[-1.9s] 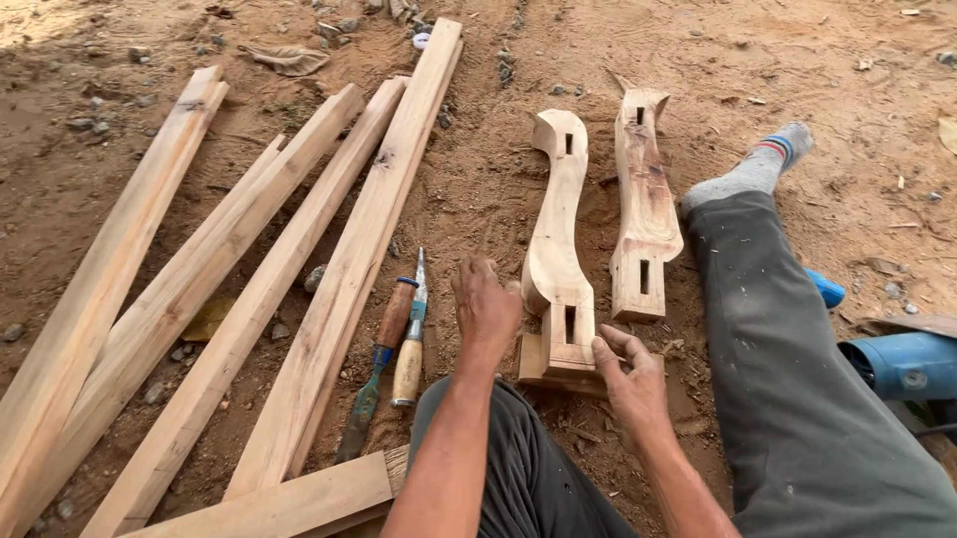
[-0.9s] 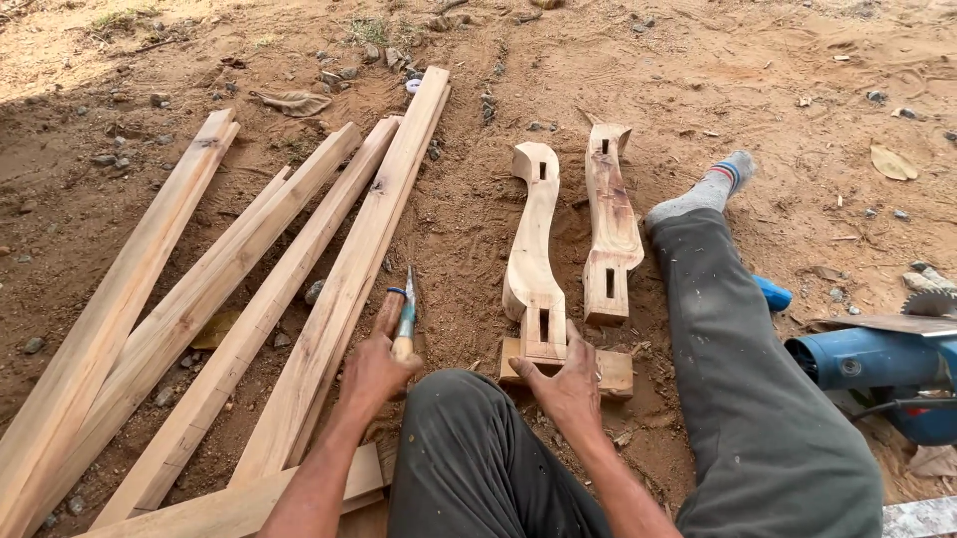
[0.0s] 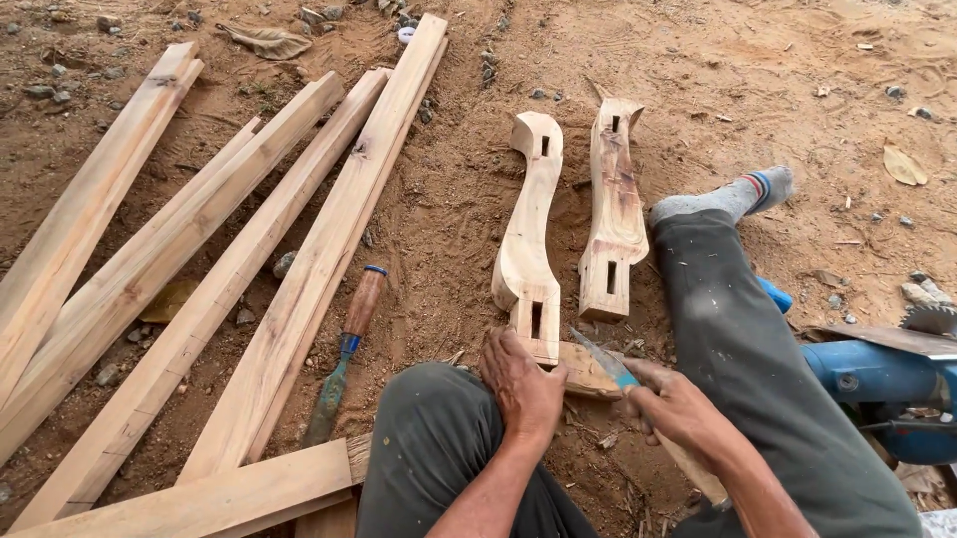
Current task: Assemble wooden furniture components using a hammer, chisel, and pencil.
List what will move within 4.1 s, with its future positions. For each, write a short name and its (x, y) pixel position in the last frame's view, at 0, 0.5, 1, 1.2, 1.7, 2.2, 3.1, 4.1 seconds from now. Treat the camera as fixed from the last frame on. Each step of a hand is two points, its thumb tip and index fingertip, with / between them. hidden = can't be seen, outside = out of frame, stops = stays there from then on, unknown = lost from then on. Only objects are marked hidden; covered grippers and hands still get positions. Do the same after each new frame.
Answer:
pale curved wooden furniture leg: (526, 242) (513, 231) (507, 232) (506, 229) (507, 229) (508, 231) (505, 216) (501, 218)
narrow chisel with teal collar: (636, 392) (630, 325) (588, 337) (591, 334) (628, 313) (622, 252) (550, 217) (536, 204)
left hand: (566, 363)/(501, 325) (539, 344)/(489, 316) (537, 343)/(490, 310) (538, 346)/(491, 310) (543, 348)/(495, 311) (550, 347)/(495, 314) (557, 350)/(504, 306) (553, 348)/(505, 306)
right hand: (623, 391)/(611, 372) (609, 341)/(597, 312) (579, 347)/(570, 312) (580, 345)/(577, 320) (613, 343)/(598, 308) (580, 278)/(568, 268) (531, 263)/(536, 254) (551, 246)/(546, 238)

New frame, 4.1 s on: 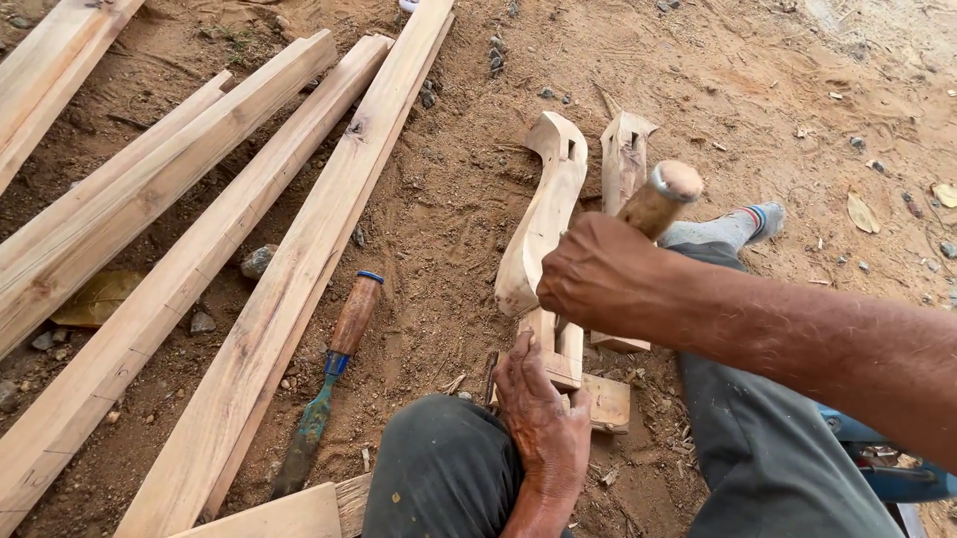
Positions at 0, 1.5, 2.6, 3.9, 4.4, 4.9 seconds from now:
pale curved wooden furniture leg: (543, 239) (600, 252) (742, 288) (681, 307) (649, 311) (670, 440)
narrow chisel with teal collar: (616, 239) (748, 196) (817, 177) (683, 433) (665, 446) (657, 431)
left hand: (583, 390)/(541, 342) (544, 358)/(571, 323) (543, 355)/(593, 322) (568, 382)/(534, 351) (575, 395)/(525, 359) (557, 441)/(512, 409)
right hand: (606, 282)/(602, 273) (733, 201)/(711, 190) (750, 178)/(752, 177) (675, 403)/(665, 387) (654, 413)/(647, 396) (647, 418)/(664, 377)

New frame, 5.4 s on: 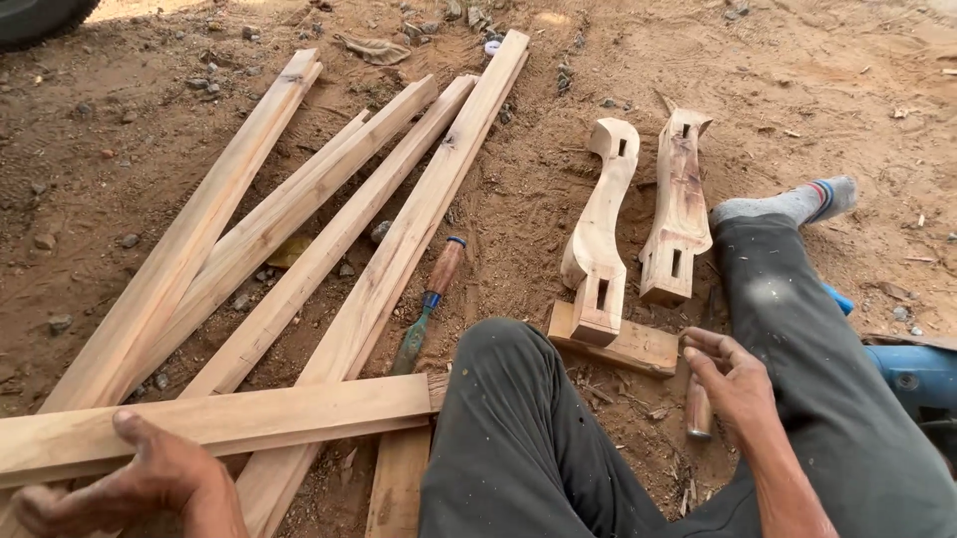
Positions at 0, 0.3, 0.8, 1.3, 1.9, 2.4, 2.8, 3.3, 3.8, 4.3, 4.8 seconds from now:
pale curved wooden furniture leg: (597, 236) (597, 236) (597, 236) (597, 236) (597, 236) (628, 234) (619, 252) (621, 229) stops
wooden rail with tenon: (187, 426) (166, 442) (224, 226) (401, 78) (696, 111) (693, 126) (717, 139) (696, 158) (699, 149) (690, 150) (710, 122)
left hand: (127, 415)/(31, 465) (98, 432)/(99, 471) (44, 231)/(72, 183) (326, 108)/(321, 22) (779, 67)/outside (786, 80)/(735, 7) (797, 133)/(748, 40) (839, 31)/outside (828, 31)/outside (831, 21)/outside (845, 40)/outside
right hand: (689, 356)/(691, 336) (656, 390)/(654, 371) (651, 350)/(638, 333) (641, 280)/(636, 255) (621, 287)/(621, 251) (623, 286)/(618, 263) (622, 285)/(618, 262) (637, 300)/(629, 277) (672, 375)/(695, 359) (900, 392)/(913, 381) (771, 436)/(765, 425)

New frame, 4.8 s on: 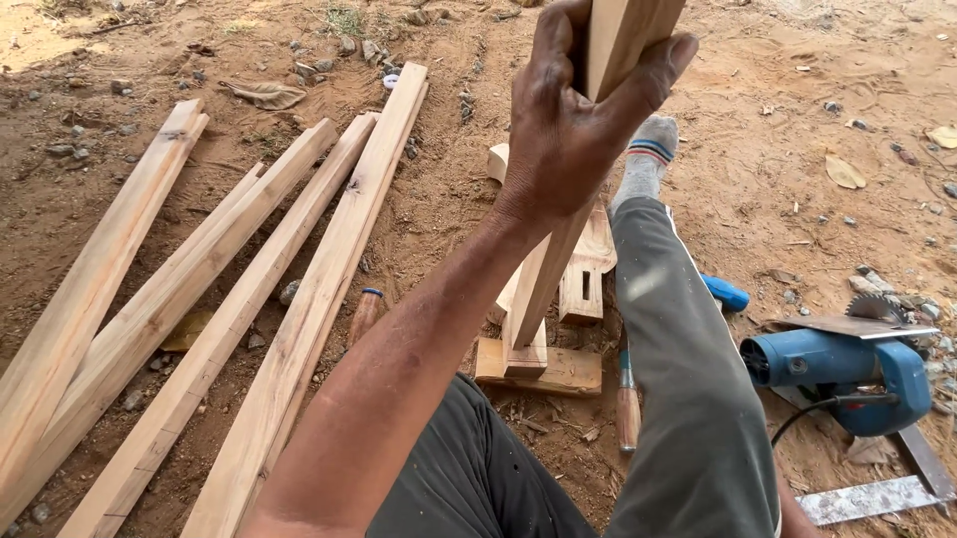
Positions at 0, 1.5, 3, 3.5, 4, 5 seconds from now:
pale curved wooden furniture leg: (513, 284) (513, 284) (513, 284) (513, 284) (513, 284) (489, 239)
wooden rail with tenon: (591, 149) (604, 125) (616, 71) (626, 52) (639, 43) (573, 148)
left hand: (680, 82)/(631, 20) (666, 78)/(618, 47) (681, 63)/outside (685, 71)/outside (693, 73)/outside (491, 246)/(465, 250)
right hand: (711, 420)/(705, 409) outside unknown

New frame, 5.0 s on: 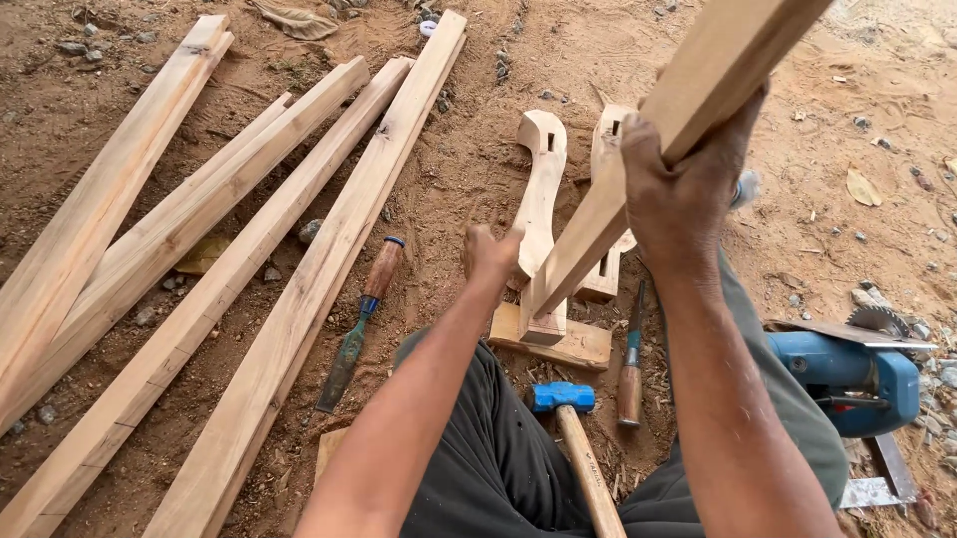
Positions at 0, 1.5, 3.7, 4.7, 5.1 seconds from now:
pale curved wooden furniture leg: (535, 227) (565, 230) (548, 193) (545, 191) (536, 198)
wooden rail with tenon: (650, 149) (785, 292) hidden (261, 226) (273, 246)
left hand: (521, 230)/(491, 230) (555, 254)/(519, 256) unknown
right hand: (633, 135)/(763, 63) (921, 252)/(913, 244) (526, 304)/(548, 260) (527, 300)/(549, 269) (516, 309)/(536, 280)

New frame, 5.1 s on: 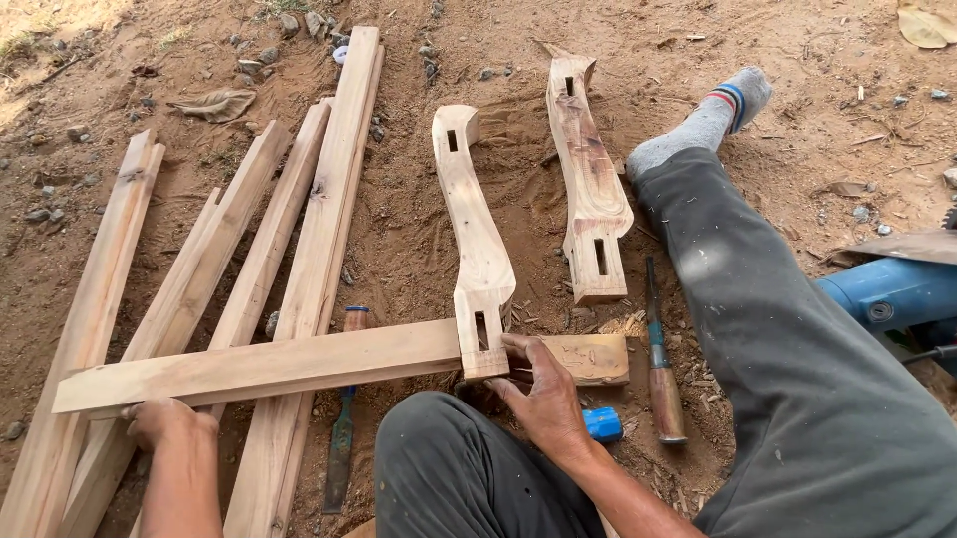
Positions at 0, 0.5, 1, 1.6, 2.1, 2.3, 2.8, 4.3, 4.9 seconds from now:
blue pen: hidden hidden outside outside (543, 397) (555, 413) (565, 365) (568, 287) (520, 340)
left hand: (117, 411)/(154, 399) (200, 357)/(198, 374) (450, 408)/(412, 379) (466, 405)/(436, 380) (521, 376)/(540, 352) (527, 409)/(539, 394) (458, 365)/(463, 357) (448, 312)/(416, 275) (455, 385)/(413, 327)
right hand: (491, 384)/(504, 340) (531, 354)/(536, 319) outside outside (554, 400)/(542, 413) (539, 420)/(545, 444) (615, 366)/(586, 368) (540, 315)/(547, 321) (502, 344)/(499, 327)

